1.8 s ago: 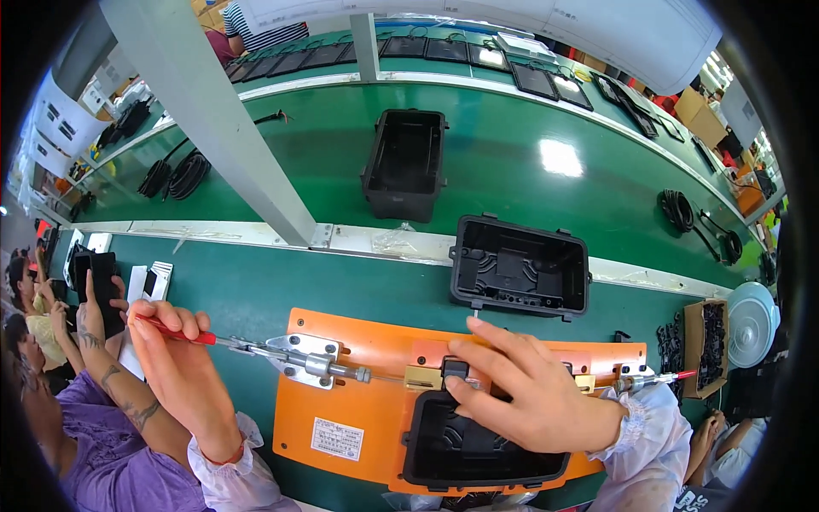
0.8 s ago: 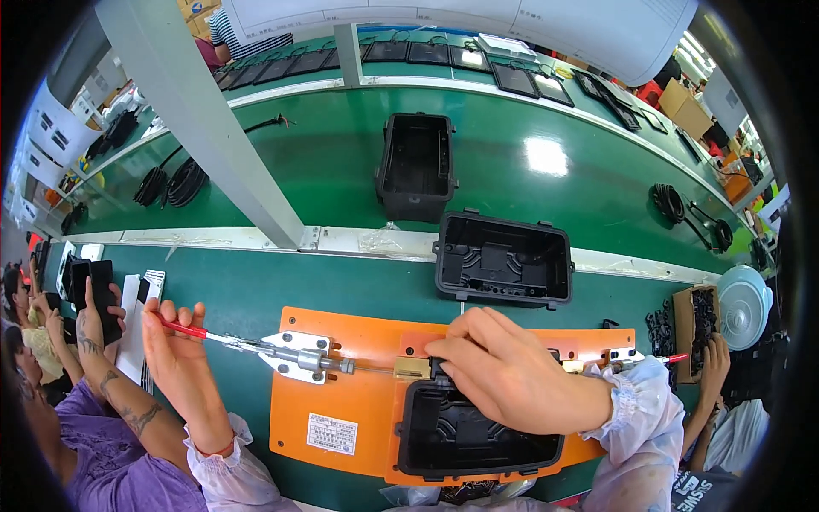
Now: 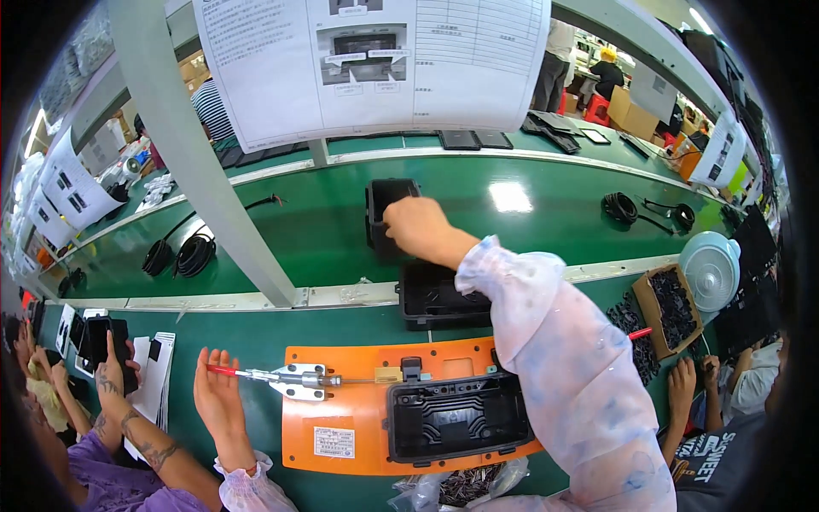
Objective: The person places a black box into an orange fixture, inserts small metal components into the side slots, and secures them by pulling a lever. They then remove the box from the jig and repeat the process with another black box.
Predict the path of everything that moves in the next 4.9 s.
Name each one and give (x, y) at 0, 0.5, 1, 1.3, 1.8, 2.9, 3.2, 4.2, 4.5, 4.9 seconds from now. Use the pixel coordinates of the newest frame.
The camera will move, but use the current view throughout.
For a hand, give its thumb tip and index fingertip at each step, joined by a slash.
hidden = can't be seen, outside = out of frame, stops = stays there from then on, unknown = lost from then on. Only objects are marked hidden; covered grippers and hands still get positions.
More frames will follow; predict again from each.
black plastic box: (390, 215) (457, 264) (461, 275) stops
left hand: (196, 361)/(204, 347) (181, 367)/(184, 351) (286, 373)/(285, 357) (400, 372)/(402, 352) (438, 370)/(443, 351) (484, 371)/(485, 359) (477, 359)/(485, 345) (476, 388)/(489, 360) (472, 394)/(489, 359) (473, 400)/(492, 362)
right hand: (392, 238)/(400, 230) (528, 296)/(514, 286) (561, 295)/(543, 273) (581, 347)/(582, 335) (618, 315)/(624, 305) (623, 329)/(628, 316) (553, 449)/(546, 428) (472, 506)/(472, 496) (471, 504)/(473, 492) (483, 511)/(477, 501)

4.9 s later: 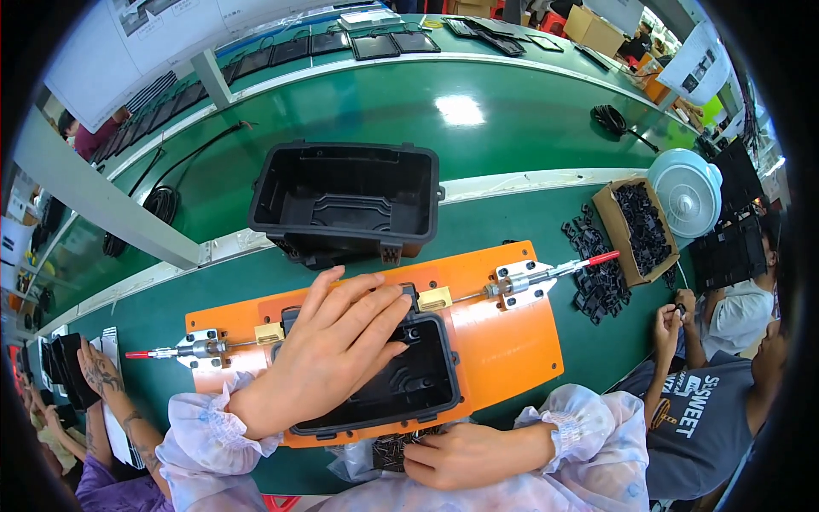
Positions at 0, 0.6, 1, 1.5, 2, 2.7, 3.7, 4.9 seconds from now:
left hand: (391, 350)/(404, 303) (397, 358)/(418, 316) (396, 363)/(424, 316) unknown
right hand: (431, 473)/(423, 460) (458, 310)/(453, 296) (460, 311)/(456, 297) (466, 302)/(463, 287) (468, 308)/(457, 291) (456, 310)/(457, 295) (454, 309)/(456, 297) (632, 225)/(622, 219)

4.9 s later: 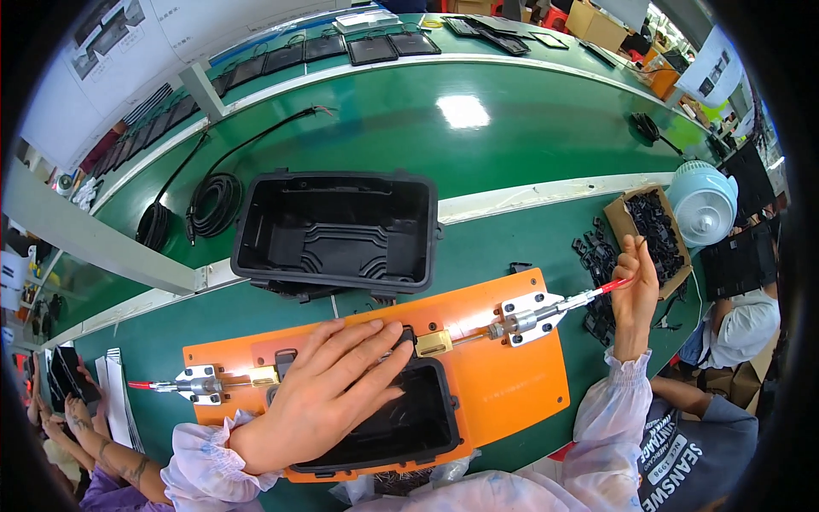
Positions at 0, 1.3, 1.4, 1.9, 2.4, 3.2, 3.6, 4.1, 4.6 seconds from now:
red-handled clamp lever: (139, 384) (139, 384) (139, 384) (139, 384) (152, 381) (117, 396) (129, 391) (140, 400) (140, 400)
red-handled clamp lever: (616, 284) (621, 272) (623, 270) (637, 268) (618, 282) stops
left hand: (385, 396)/(400, 347) (396, 390)/(403, 353) (399, 392)/(406, 353) (263, 398)/(242, 354) (125, 385)/(126, 372) (95, 396)/(87, 366) (103, 385)/(99, 362) (125, 411)/(112, 397) outside/(167, 498)
right hand: (646, 241)/(636, 234) (662, 189)/(644, 176) (666, 194)/(651, 177) (661, 210)/(648, 202) (372, 415)/(357, 399) (359, 411)/(347, 399) (351, 415)/(339, 396) (420, 505)/(423, 494) (395, 471)/(393, 464)

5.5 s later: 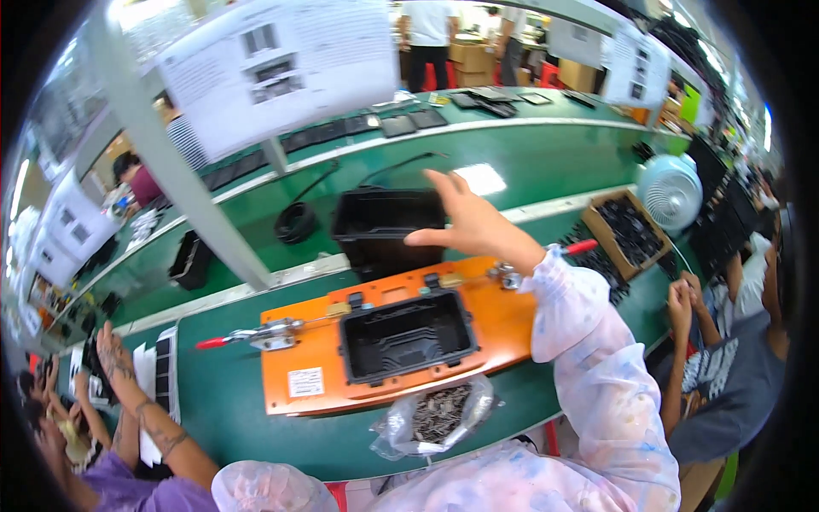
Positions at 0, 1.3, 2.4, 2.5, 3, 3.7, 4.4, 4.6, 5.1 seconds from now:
black plastic box: (389, 224) (433, 184) (327, 283) stops
black plastic box: (191, 260) hidden (201, 250) (215, 248) (163, 274) (330, 226) (319, 250) stops
left hand: (189, 395)/(217, 363) (303, 265)/(301, 250) (216, 264)/(209, 265) (224, 266)/(215, 257) (167, 293)/(161, 298) (276, 298)/(280, 277) unknown
right hand: (411, 236)/(427, 172) (455, 173)/(454, 188) (455, 215)/(462, 200) (469, 209)/(472, 191) (471, 239)/(463, 224) (538, 268)/(529, 247) (599, 324)/(592, 317) (579, 331)/(578, 322) (575, 331)/(571, 327)

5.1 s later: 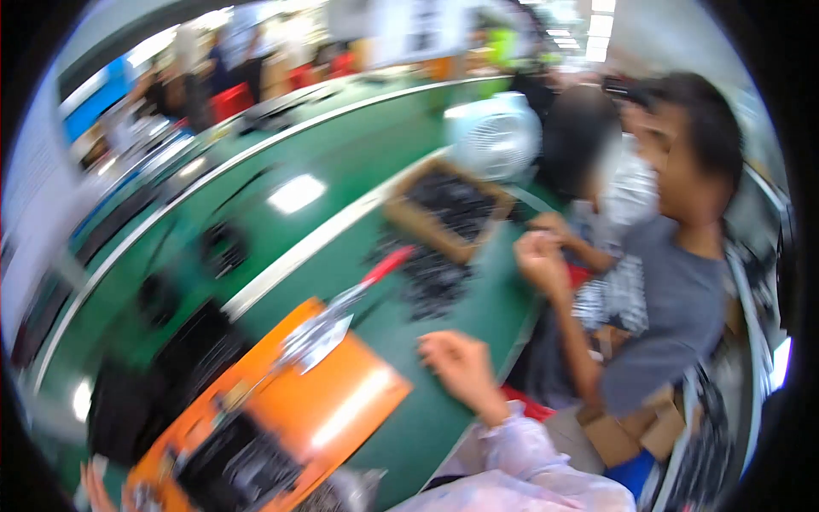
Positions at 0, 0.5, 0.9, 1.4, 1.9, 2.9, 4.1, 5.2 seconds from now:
red-handled clamp lever: (388, 265) (388, 265) (374, 275) (384, 250) (387, 258) (396, 244) (400, 279) (367, 298)
left hand: (114, 482)/(88, 465) outside/(201, 501) outside/(216, 487) outside/(238, 437) outside/(256, 456) unknown
right hand: (427, 347)/(421, 341) (406, 352)/(401, 345) (369, 268)/(373, 243) (399, 210)/(383, 201) (421, 210)/(405, 195) (394, 221)/(396, 194) (389, 238)/(388, 224) (268, 413)/(241, 398)

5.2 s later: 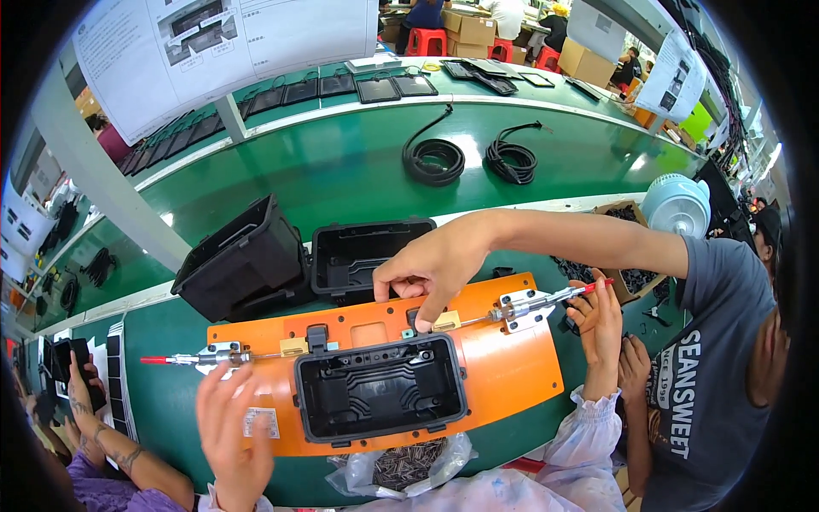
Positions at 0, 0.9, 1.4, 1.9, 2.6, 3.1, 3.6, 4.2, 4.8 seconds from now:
left hand: (263, 412)/(238, 372) (365, 472)/(342, 394) (435, 446)/(417, 352) (432, 444)/(411, 356) (432, 443)/(411, 355) (432, 438)/(408, 343) (433, 444)/(410, 341) (429, 441)/(406, 339) (219, 413)/(199, 384)
right hand: (423, 332)/(392, 305) (435, 437)/(446, 410) stops

